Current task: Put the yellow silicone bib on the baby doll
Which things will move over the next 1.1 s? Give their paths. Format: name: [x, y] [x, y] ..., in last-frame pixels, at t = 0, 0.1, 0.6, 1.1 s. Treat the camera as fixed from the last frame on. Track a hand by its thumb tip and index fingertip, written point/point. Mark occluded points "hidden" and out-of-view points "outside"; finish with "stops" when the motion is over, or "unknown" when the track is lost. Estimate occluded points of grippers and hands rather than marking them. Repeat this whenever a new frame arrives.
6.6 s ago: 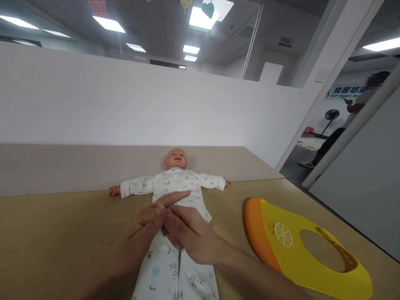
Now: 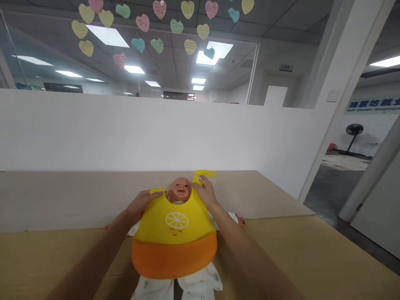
yellow silicone bib: [176, 231] [176, 229] [177, 221] [176, 231]
left hand: [165, 195]/[166, 197] [166, 194]/[164, 199] [170, 195]/[172, 197] [166, 198]/[171, 191]
right hand: [193, 183]/[192, 187] [194, 184]/[193, 189] [194, 192]/[194, 193] [193, 194]/[194, 195]

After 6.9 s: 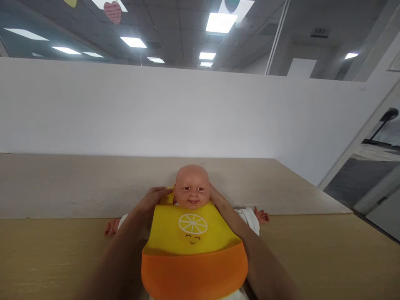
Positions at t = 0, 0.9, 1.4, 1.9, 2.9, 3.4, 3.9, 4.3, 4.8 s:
yellow silicone bib: [193, 239] [193, 239] [194, 240] [193, 243] [191, 233] [190, 231] [190, 230] [190, 226] [188, 224]
left hand: [176, 191]/[174, 197] [174, 192]/[168, 197] [175, 188]/[172, 190] [180, 185]/[182, 184] [177, 190]/[180, 191] [172, 193]/[176, 191] [170, 194]/[174, 193] [177, 197]/[177, 195] [172, 200]/[178, 189]

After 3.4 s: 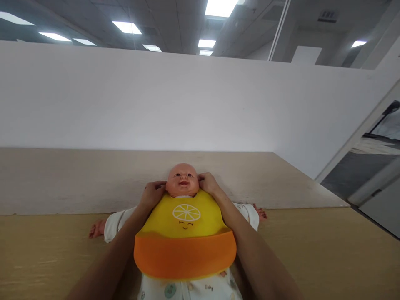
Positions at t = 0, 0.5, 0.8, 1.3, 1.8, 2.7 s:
yellow silicone bib: [186, 226] [186, 225] [185, 220] [183, 218] [184, 220] [184, 213]
left hand: [167, 187]/[171, 185] [165, 189]/[169, 188] [171, 192]/[172, 190] [166, 194]/[173, 184] [168, 193]/[173, 183] [157, 197]/[159, 195]
right hand: [199, 186]/[194, 185] [198, 184]/[196, 182] [204, 194]/[204, 184] [199, 197]/[195, 179] [202, 196]/[198, 182] [211, 204]/[208, 195]

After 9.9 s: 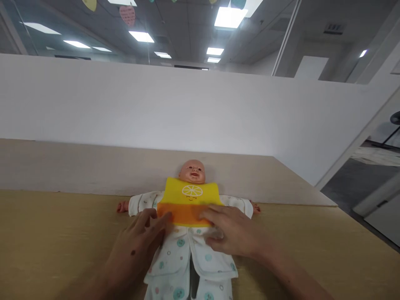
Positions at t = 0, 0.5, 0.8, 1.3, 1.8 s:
yellow silicone bib: [191, 201] [189, 202] [190, 201] [188, 202] [188, 213]
left hand: [158, 229]/[168, 217] [159, 231]/[167, 223] [156, 200]/[158, 195] [177, 171]/[178, 175] [173, 173]/[179, 175]
right hand: [209, 237]/[201, 224] [213, 229]/[210, 224] [221, 194]/[220, 196] [208, 172]/[204, 177] [210, 180]/[204, 179]

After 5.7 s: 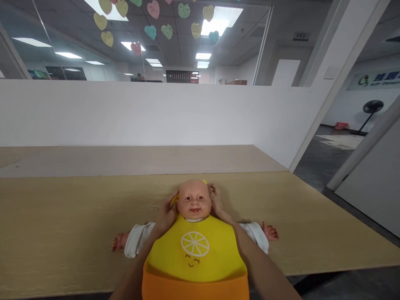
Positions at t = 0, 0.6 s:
baby doll in white pajamas: [194, 269] [194, 256]

